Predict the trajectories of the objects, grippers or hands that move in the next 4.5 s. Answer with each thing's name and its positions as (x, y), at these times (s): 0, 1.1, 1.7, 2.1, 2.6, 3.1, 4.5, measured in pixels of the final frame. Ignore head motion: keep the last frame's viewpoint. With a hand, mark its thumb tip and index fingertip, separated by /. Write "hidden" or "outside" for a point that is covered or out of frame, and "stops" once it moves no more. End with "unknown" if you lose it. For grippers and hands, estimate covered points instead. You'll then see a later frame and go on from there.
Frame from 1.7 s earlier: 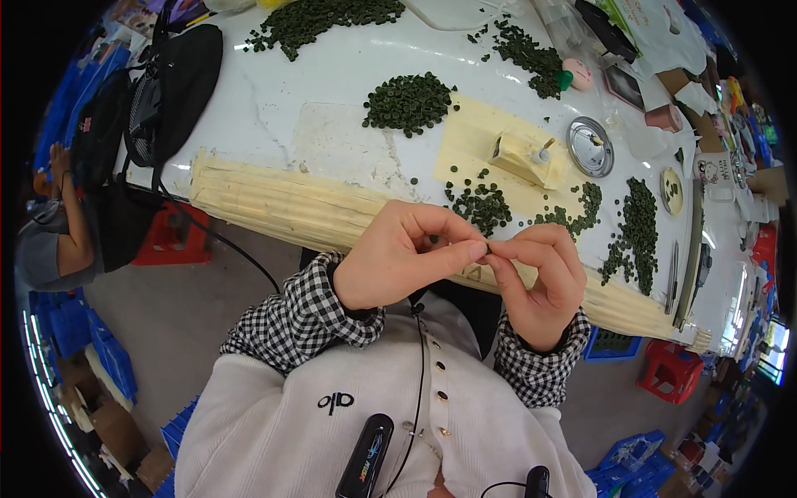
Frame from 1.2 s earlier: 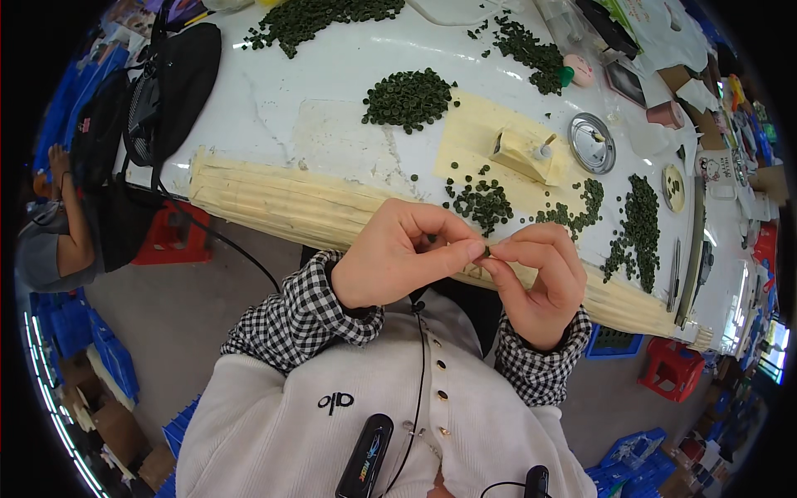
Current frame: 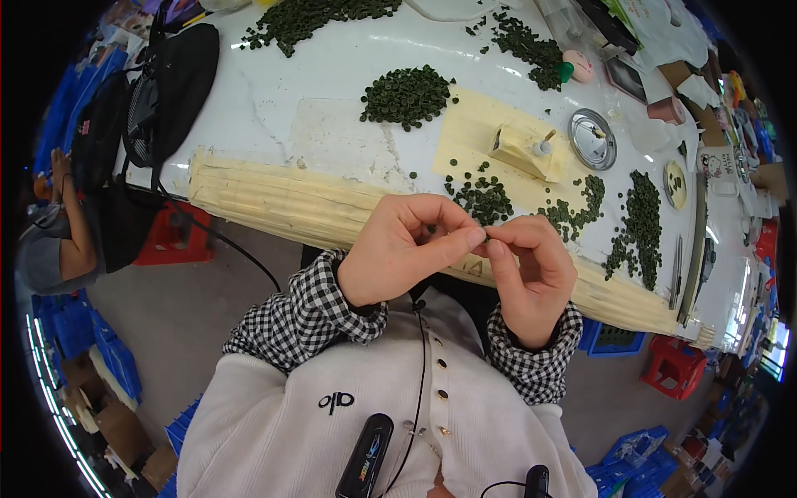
small dark green piece: (486, 233) (482, 234) (486, 230) (483, 235) (453, 180) hidden hidden
left hand: (468, 240)/(471, 238) (470, 241)/(471, 236) (459, 236)/(473, 225) (462, 237)/(471, 225) (441, 185)/(445, 177) (448, 183)/(451, 172) (447, 190)/(457, 174)
right hand: (490, 246)/(494, 231) (486, 246)/(489, 231) (498, 245)/(502, 229) (493, 243)/(496, 228) (590, 212)/(596, 199) outside outside

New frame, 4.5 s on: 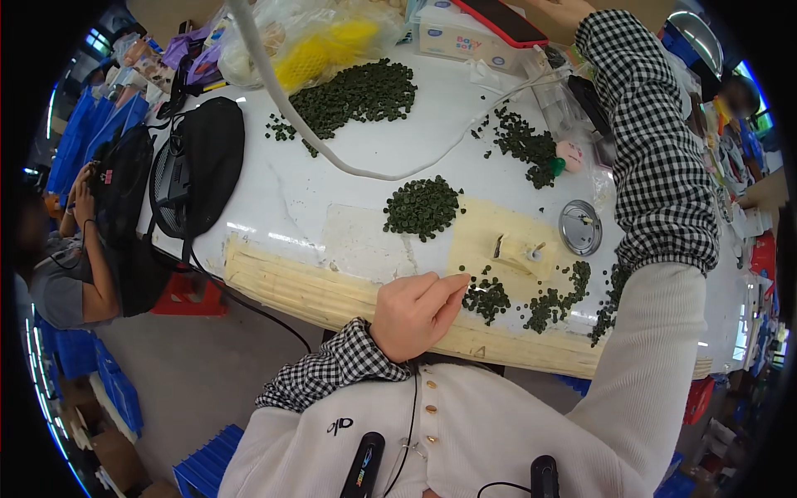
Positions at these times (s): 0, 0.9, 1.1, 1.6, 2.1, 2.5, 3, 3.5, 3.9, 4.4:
left hand: (455, 288)/(464, 277) (457, 287)/(465, 276) (458, 287)/(465, 277) (458, 288)/(465, 278) (451, 293)/(456, 279) (427, 263)/(443, 244) (444, 236)/(462, 243) (442, 245)/(454, 264) (446, 257)/(463, 275) (465, 267)/(487, 271)
right hand: outside/(551, 0) (552, 11)/(559, 16) (549, 12)/(544, 17) (563, 21)/(567, 23) (624, 284)/(624, 248) (595, 323)/(593, 307) (523, 1)/(522, 4) outside (613, 149)/(612, 135) (538, 336)/(544, 320)

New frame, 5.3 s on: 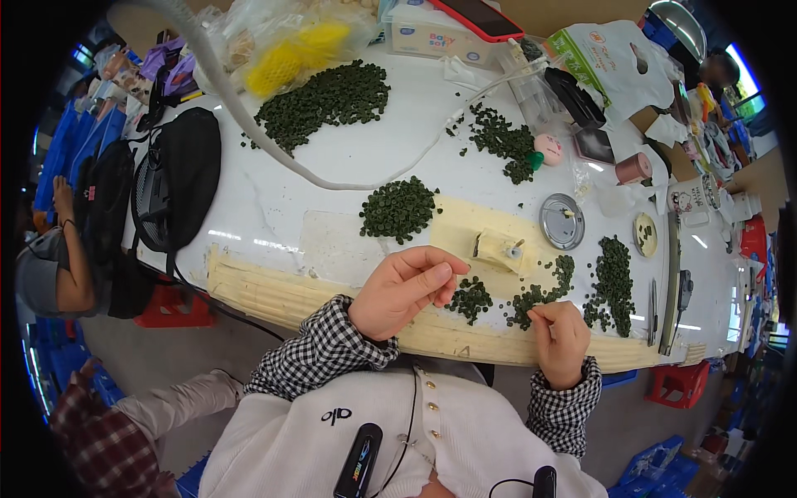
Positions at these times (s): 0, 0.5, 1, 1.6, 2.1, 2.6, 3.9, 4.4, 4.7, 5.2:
small dark green piece: hidden hidden hidden (463, 289) (461, 294) (467, 301) (462, 300) (464, 305) stops
left hand: (443, 269)/(463, 271) (451, 287)/(472, 277) (443, 273)/(454, 266) (450, 292)/(464, 280) (449, 299)/(459, 283) (456, 308)/(466, 292) (443, 294)/(462, 296) (449, 300)/(462, 299) (456, 309)/(468, 304) (459, 311)/(467, 301)
right hand: (533, 315)/(540, 311) (525, 291)/(531, 284) (504, 295)/(509, 281) (499, 305)/(495, 285) (491, 306)/(491, 290) (483, 307)/(491, 297) (468, 315)/(473, 301) (470, 319)/(473, 307) (474, 316)/(479, 307) (477, 313)/(479, 299)

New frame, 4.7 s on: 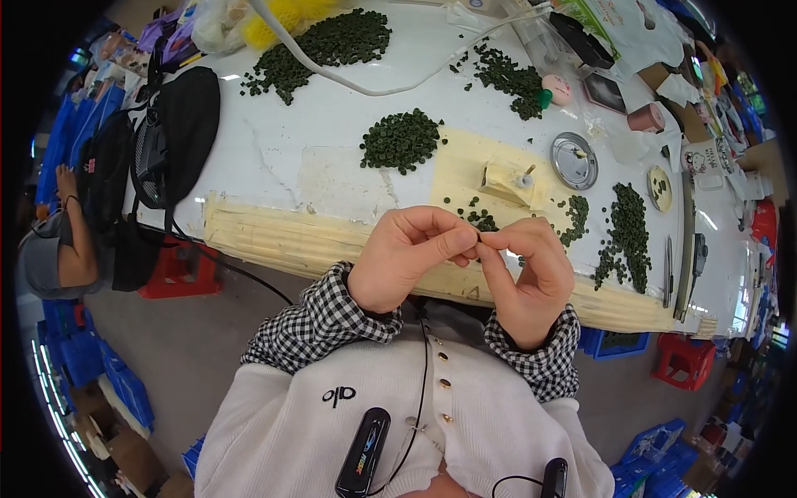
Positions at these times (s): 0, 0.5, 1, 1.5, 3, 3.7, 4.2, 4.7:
white charging cable: (381, 93) (381, 93) (381, 93) (381, 93) (381, 93) (431, 33) outside (438, 37)
left hand: (463, 238)/(476, 235) (466, 241)/(475, 232) (465, 245)/(471, 235) (458, 252)/(463, 241) outside (459, 69)/(465, 46) (421, 21)/(417, 11) (481, 97)/(476, 35)
right hand: (484, 248)/(489, 236) (487, 245)/(488, 226) (486, 248)/(487, 230) (484, 248)/(486, 233) (570, 251)/(570, 241) (582, 258)/(582, 248) (618, 230)/(620, 221) (597, 236)/(601, 226)

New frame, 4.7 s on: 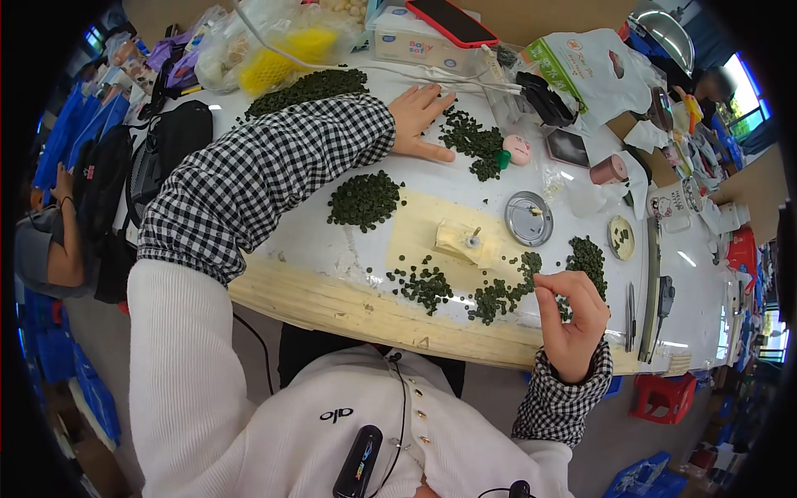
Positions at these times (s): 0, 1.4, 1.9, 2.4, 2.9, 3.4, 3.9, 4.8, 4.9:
pink and green peach-shaped toy: (514, 152) (514, 152) (514, 152) (514, 152) (514, 152) (514, 152) (514, 152) (529, 154) (536, 158)
large handful of dark green pieces: (478, 143) (484, 144) (488, 151) (494, 135) (469, 101) (379, 156) (284, 230) stops
left hand: (447, 156)/(448, 94) (490, 159)/(497, 145) (493, 164)/(494, 150) (501, 143)/(497, 132) (485, 88)/(482, 98) (402, 130)/(395, 149) (306, 221)/(300, 215) (300, 223)/(294, 220) (299, 220)/(293, 218)
right hand: (542, 289)/(545, 280) (540, 277)/(540, 269) (539, 277)/(538, 269) (538, 274)/(538, 267) (539, 273)/(539, 267) (543, 275)/(542, 268) (507, 296)/(507, 285) (524, 152)/(523, 142) (534, 153)/(533, 141)

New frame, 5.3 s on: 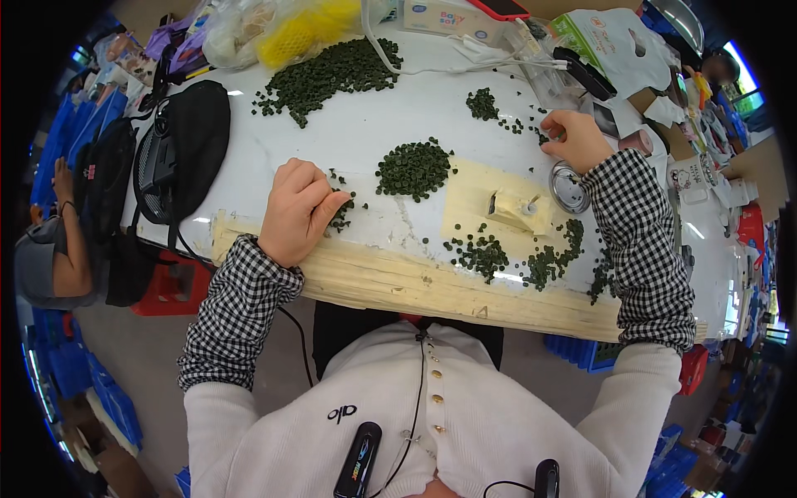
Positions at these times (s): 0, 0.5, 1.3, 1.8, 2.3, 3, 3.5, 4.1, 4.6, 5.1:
small handful of dark green pieces: (483, 105) (483, 105) (483, 105) (483, 105) (485, 105) (497, 114) (498, 89) (497, 72) (438, 76) (319, 174)
left hand: (345, 194)/(323, 201) (330, 184)/(321, 200) (325, 195)/(319, 199) (419, 134)/(418, 123) (473, 124)/(482, 83) (482, 123)/(489, 102) (489, 98)/(488, 89) (495, 74)/(493, 69) (432, 81)/(432, 72) (311, 179)/(316, 163)
right hand: (549, 145)/(547, 127) (551, 114)/(544, 102) (539, 109)/(528, 95) (519, 85)/(503, 67) (522, 113)/(509, 92) (504, 134)/(501, 109) (494, 102)/(491, 85) (494, 82)/(491, 67) (434, 90)/(432, 70) (321, 183)/(320, 161)

